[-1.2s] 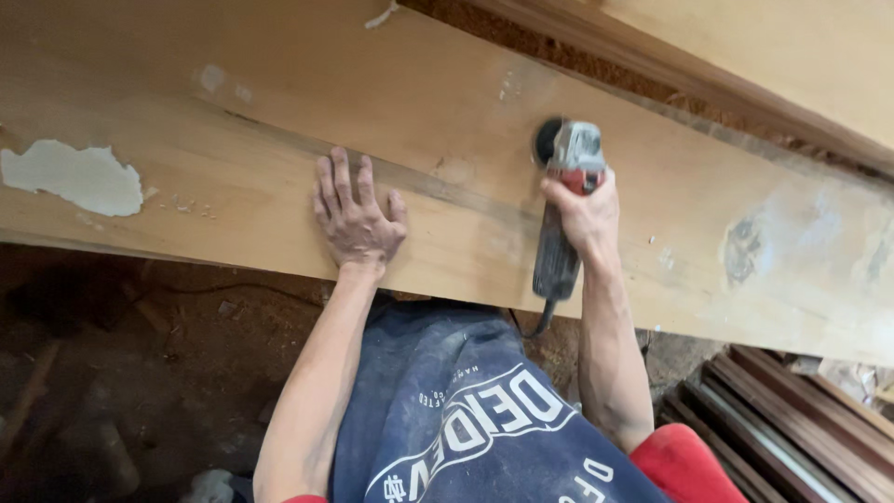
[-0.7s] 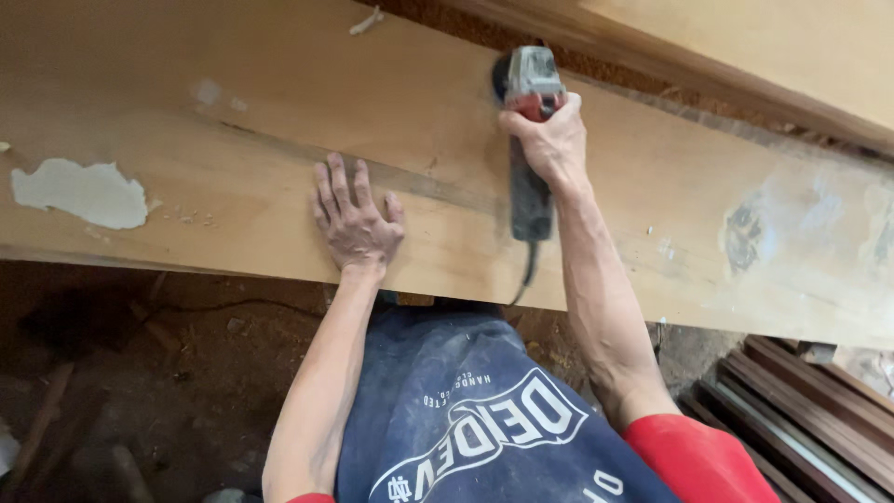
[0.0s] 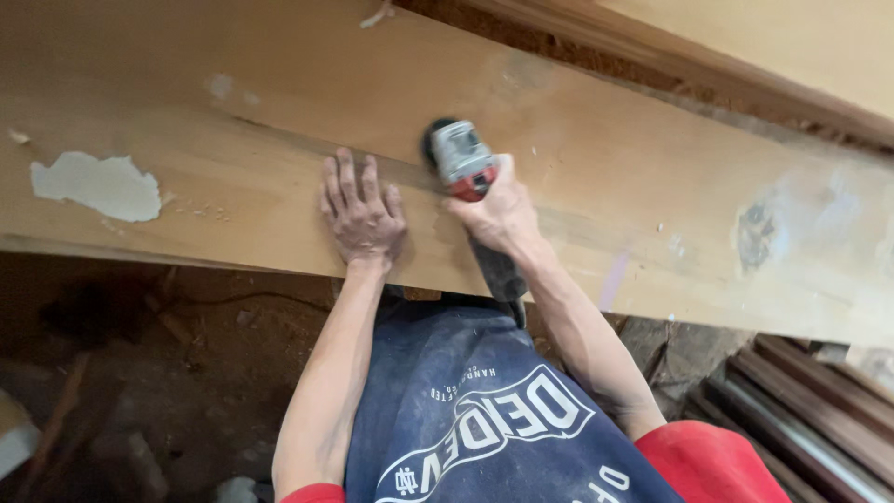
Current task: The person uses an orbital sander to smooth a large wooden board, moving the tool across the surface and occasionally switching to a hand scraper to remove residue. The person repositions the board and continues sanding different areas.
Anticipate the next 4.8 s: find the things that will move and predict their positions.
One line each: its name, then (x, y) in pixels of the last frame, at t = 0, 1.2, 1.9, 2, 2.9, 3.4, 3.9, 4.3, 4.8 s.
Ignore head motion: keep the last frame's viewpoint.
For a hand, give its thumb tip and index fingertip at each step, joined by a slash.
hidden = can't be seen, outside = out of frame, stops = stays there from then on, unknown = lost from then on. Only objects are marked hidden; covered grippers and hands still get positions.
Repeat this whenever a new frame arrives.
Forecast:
grey and red electric sander: (474, 193) (487, 143) (551, 127) (550, 128) (584, 119) (551, 111) (532, 156) (605, 256) (515, 256)
left hand: (393, 188)/(368, 156) (405, 193)/(373, 160) (414, 183)/(382, 150) (416, 182)/(384, 148) (416, 173)/(391, 139) (408, 168)/(382, 131) (413, 175)/(390, 141) (408, 182)/(386, 150) (407, 201)/(395, 169)
right hand: (451, 202)/(493, 164) (463, 139)/(506, 117) (525, 117)/(567, 97) (524, 123)/(562, 104) (562, 107)/(598, 98) (534, 98)/(575, 91) (509, 154)/(548, 138) (589, 237)/(610, 232) (504, 268)/(531, 246)

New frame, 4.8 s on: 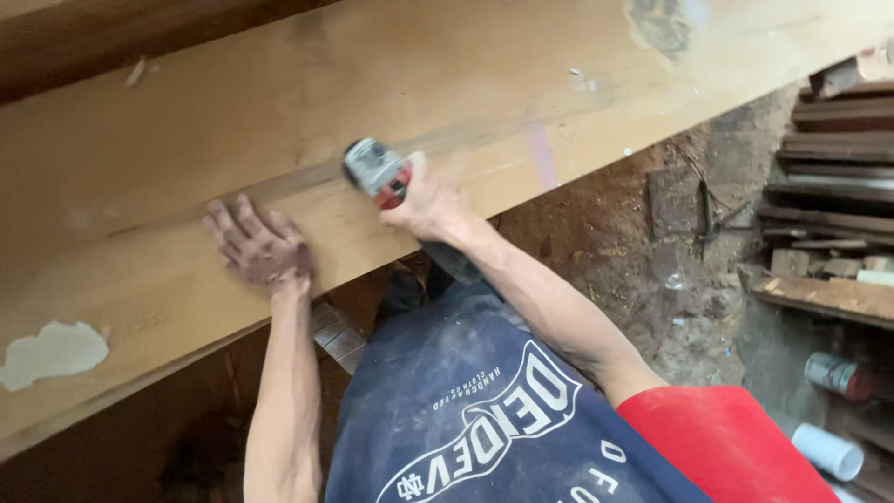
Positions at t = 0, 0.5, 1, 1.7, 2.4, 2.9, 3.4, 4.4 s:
grey and red electric sander: (397, 193) (557, 149) (351, 210) (127, 339) (214, 355) (283, 294) (327, 261) (292, 267)
large wooden board with filler patches: (356, 140) (356, 140) (356, 140) (356, 140) (253, 204) (318, 165) stops
left hand: (273, 212)/(239, 195) (295, 199)/(225, 183) (287, 269)/(259, 249) (17, 400)/outside outside (108, 322)/(32, 314) (176, 274)/(104, 252) (189, 267)/(117, 245)
right hand: (387, 214)/(413, 170) (533, 150)/(562, 121) (317, 225)/(351, 175) (88, 361)/(127, 300) (190, 359)/(207, 329) (252, 300)/(295, 264) (291, 279)/(329, 244) (262, 270)/(308, 243)

